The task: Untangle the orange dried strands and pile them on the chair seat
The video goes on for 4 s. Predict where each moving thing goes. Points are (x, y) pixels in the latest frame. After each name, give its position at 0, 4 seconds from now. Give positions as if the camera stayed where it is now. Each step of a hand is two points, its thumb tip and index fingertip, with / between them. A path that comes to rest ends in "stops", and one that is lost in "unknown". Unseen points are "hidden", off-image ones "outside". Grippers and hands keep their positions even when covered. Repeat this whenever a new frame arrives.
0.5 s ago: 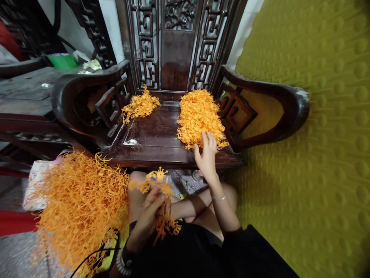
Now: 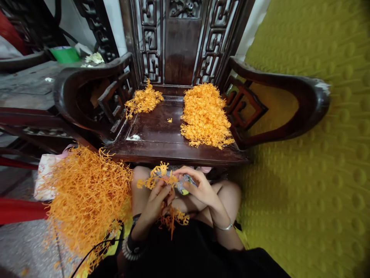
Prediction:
tangled bunch of orange dried strands: (164, 192) (151, 167)
left hand: (172, 183)/(170, 186) (157, 162)/(158, 168)
right hand: (180, 183)/(173, 174) (174, 102)/(176, 100)

